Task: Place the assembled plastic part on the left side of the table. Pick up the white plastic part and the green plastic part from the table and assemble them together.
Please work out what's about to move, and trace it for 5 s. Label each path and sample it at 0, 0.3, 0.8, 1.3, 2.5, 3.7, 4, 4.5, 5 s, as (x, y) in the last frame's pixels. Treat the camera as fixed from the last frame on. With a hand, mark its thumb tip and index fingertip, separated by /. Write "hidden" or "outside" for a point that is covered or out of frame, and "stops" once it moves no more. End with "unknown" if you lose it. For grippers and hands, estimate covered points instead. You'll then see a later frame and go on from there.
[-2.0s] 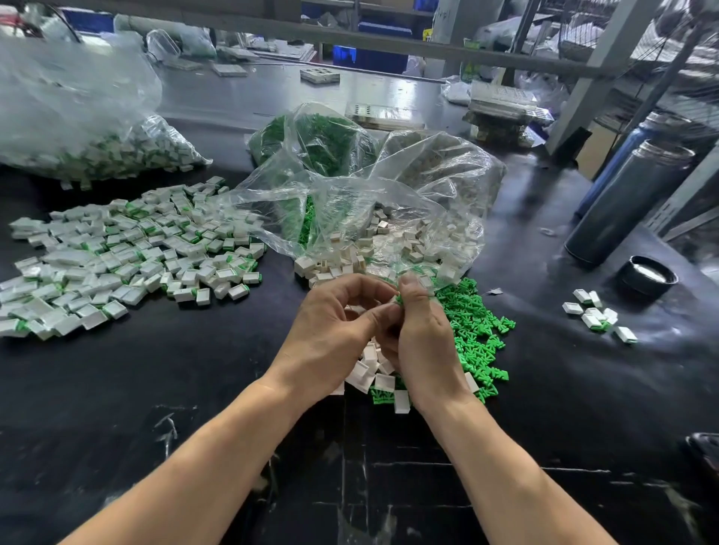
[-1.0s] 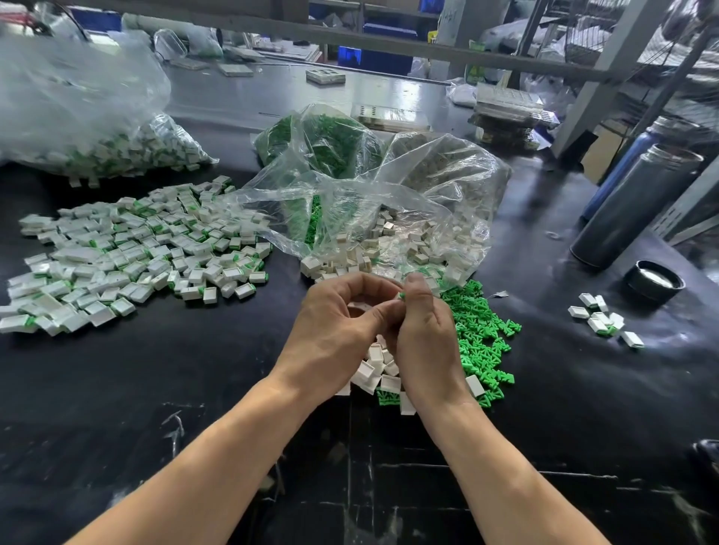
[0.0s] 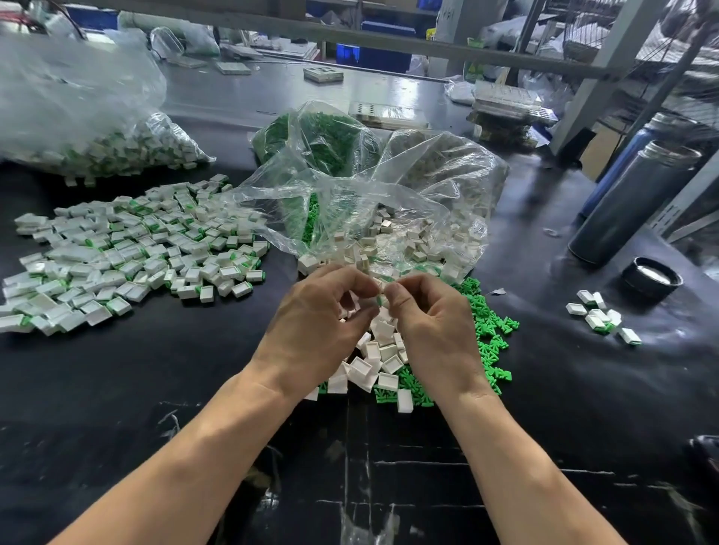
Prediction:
white plastic part with green insert: (372, 301) (327, 294) hidden hidden hidden hidden hidden hidden hidden
green plastic clip: hidden hidden hidden hidden (385, 282) (383, 288) (380, 286) (378, 295) (377, 301)
left hand: (378, 308)/(379, 293) (352, 293)/(352, 279) (223, 263)/(217, 255) (324, 300)/(315, 283) (370, 299)/(378, 274) (362, 283)/(378, 282) (367, 295)/(376, 286) (366, 302)/(378, 293) (360, 308)/(378, 299)
right hand: (387, 283)/(384, 292) (401, 282)/(398, 290) (421, 278)/(416, 287) (435, 306)/(439, 314) (390, 287)/(395, 275) (383, 288)/(389, 283) (382, 288)/(390, 280) (384, 295)/(382, 294) (384, 302)/(383, 303)

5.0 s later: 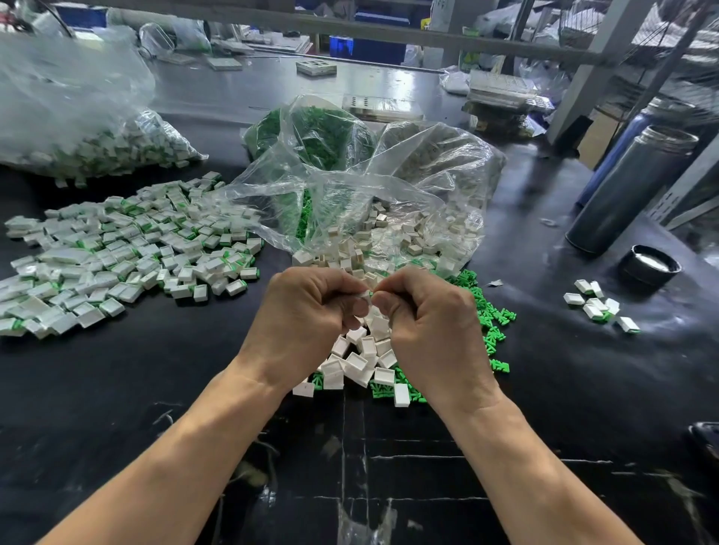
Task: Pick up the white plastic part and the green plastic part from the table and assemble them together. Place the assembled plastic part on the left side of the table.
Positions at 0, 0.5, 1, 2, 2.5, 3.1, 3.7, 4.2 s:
white plastic housing: (365, 296) (365, 294) (380, 291) (391, 292) (387, 286) (366, 288) hidden hidden
green plastic clip: (371, 296) (369, 294) (389, 290) (396, 291) (392, 285) (373, 283) hidden hidden
left hand: (354, 303)/(371, 293) (350, 301)/(367, 297) (382, 295)/(388, 290) (396, 300)/(398, 295) (392, 294)/(390, 291) (378, 299)/(368, 285) (241, 275)/(239, 271) (311, 284)/(305, 291)
right hand: (378, 297)/(377, 297) (375, 298)/(371, 298) (402, 254)/(362, 319) (411, 266)/(360, 281) (405, 257)/(355, 285) (378, 280)/(376, 291) (404, 270)/(397, 282) (444, 261)/(449, 281)

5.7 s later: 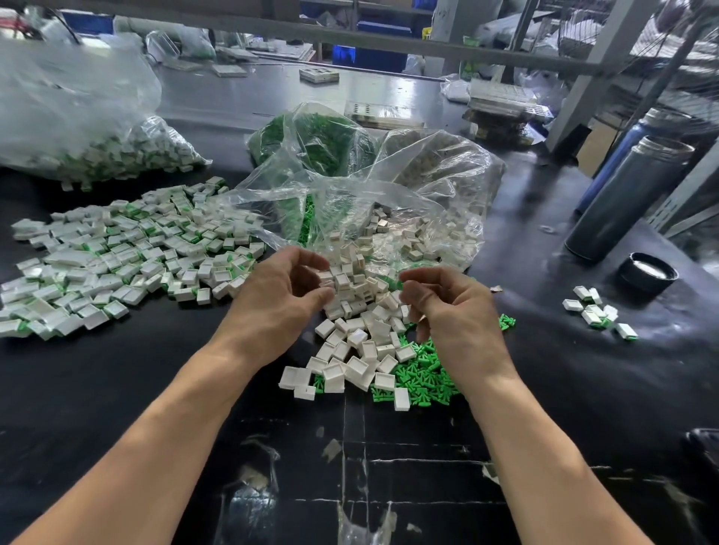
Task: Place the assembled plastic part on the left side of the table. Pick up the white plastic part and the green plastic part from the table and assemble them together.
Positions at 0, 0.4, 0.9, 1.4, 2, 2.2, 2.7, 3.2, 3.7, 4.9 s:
white plastic housing: (325, 279) (361, 288) (360, 290) (365, 292) (371, 286) (368, 282) (368, 292) (364, 288) (393, 290) (389, 292)
green plastic clip: (397, 284) (384, 281) (370, 289) (374, 292) (382, 284) (379, 283) (374, 294) (371, 289) (400, 289) (393, 290)
left hand: (335, 291)/(331, 269) (374, 302)/(361, 288) (385, 308)/(359, 293) (369, 305)/(370, 294) (381, 298)/(377, 286) (373, 293)/(371, 281) (354, 305)/(372, 293) (361, 297)/(368, 287) (401, 298)/(395, 290) (395, 300)/(392, 294)
right hand: (406, 289)/(401, 280) (389, 291)/(391, 280) (376, 298)/(377, 285) (379, 298)/(376, 288) (384, 292)/(386, 287) (382, 293)/(385, 288) (381, 300)/(376, 298) (381, 298)/(376, 293) (405, 263)/(361, 296) (402, 265)/(357, 293)

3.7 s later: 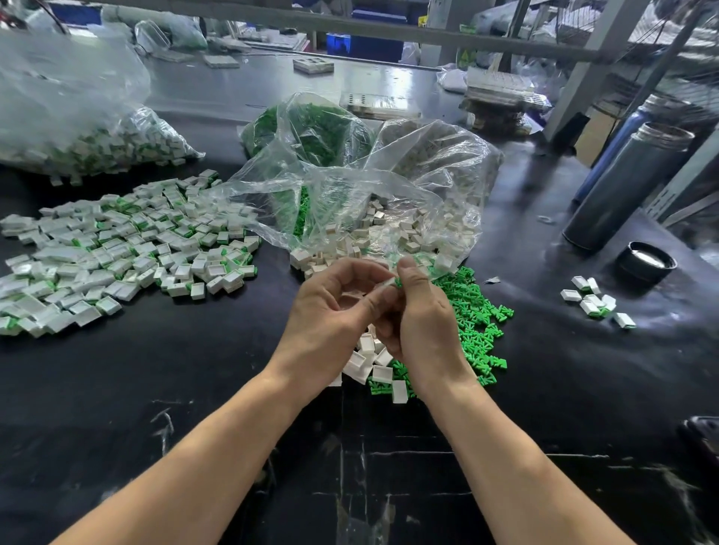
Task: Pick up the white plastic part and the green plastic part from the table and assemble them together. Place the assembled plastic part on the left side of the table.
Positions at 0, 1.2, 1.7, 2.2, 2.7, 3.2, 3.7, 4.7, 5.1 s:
white plastic housing: (390, 282) (386, 284) (291, 280) hidden hidden hidden hidden hidden hidden
white plastic housing: hidden hidden hidden hidden hidden (328, 318) (331, 292) (351, 279) (355, 282)
green plastic clip: hidden hidden hidden hidden hidden hidden (431, 284) (388, 279) (384, 279)
left hand: (397, 290)/(391, 282) (392, 292)/(388, 286) (309, 279)/(306, 268) (239, 265)/(237, 262) (333, 313)/(323, 314) (331, 317)/(324, 316) (337, 296)/(334, 286) (353, 290)/(352, 272) (355, 284)/(355, 290)
right hand: (401, 254)/(357, 288) (399, 256)/(353, 285) (402, 246)/(405, 275) (435, 299)/(426, 299) (416, 310)/(427, 294) (417, 310)/(425, 306) (432, 279)/(427, 282) (384, 288)/(381, 268) (391, 272)/(381, 276)

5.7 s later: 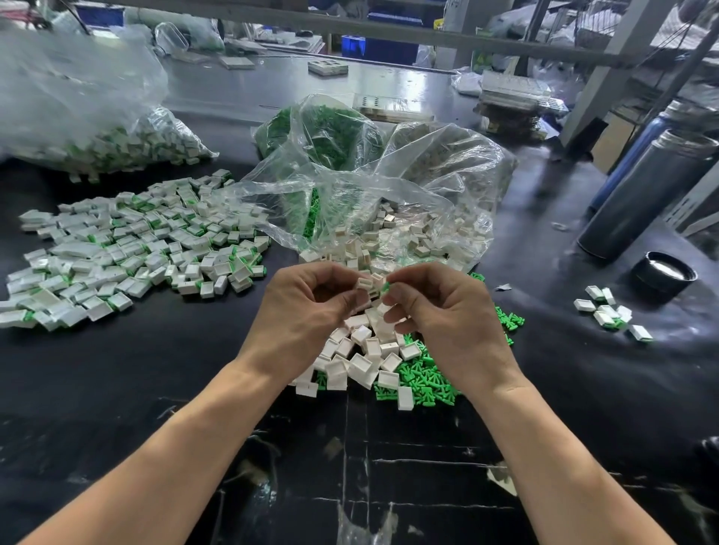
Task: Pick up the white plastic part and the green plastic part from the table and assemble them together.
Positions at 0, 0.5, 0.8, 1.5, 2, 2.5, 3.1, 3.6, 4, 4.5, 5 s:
white plastic housing: (364, 283) (373, 293) (372, 296) (374, 299) (373, 291) (370, 294) (372, 309) (374, 297) (390, 290) stops
green plastic clip: (385, 288) (393, 277) (379, 295) (381, 296) (379, 286) (377, 294) (377, 311) (378, 298) (399, 289) stops
left hand: (365, 298)/(369, 288) (375, 303)/(376, 298) (378, 308)/(380, 301) (377, 309)/(382, 311) (375, 303)/(377, 302) (369, 300)/(370, 292) (367, 304)/(376, 303) (368, 300)/(379, 292) (394, 300)/(391, 292) stops
right hand: (392, 290)/(388, 282) (396, 282)/(392, 270) (383, 287)/(382, 283) (382, 286)/(384, 280) (383, 289)/(382, 287) (382, 301)/(385, 297) (381, 309)/(387, 314) (384, 297)/(384, 297) (415, 251)/(372, 308) (413, 266)/(367, 293) (406, 261)/(361, 289)

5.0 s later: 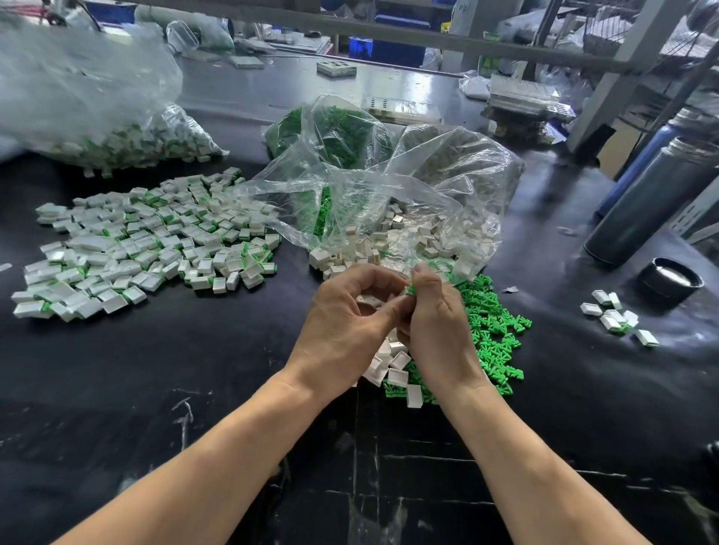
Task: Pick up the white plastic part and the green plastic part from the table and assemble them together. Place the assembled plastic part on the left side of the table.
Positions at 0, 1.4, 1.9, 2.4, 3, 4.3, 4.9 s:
white plastic housing: (404, 291) (386, 284) hidden hidden hidden hidden hidden
green plastic clip: (410, 289) (390, 282) hidden hidden hidden hidden hidden
white plastic housing: hidden hidden hidden hidden hidden (344, 291) (371, 285)
green plastic clip: hidden hidden hidden hidden hidden (435, 277) (402, 275)
left hand: (410, 300)/(407, 293) (389, 295)/(387, 283) (289, 278)/(291, 274) (248, 275)/(252, 270) (339, 293)/(338, 290) (344, 293)/(345, 286) (375, 294)/(376, 285)
right hand: (419, 261)/(373, 287) (393, 278)/(393, 284) (439, 270)/(436, 288) (469, 301)/(466, 304) (435, 311)/(451, 314) (433, 276)/(434, 272) (405, 282)/(408, 267)

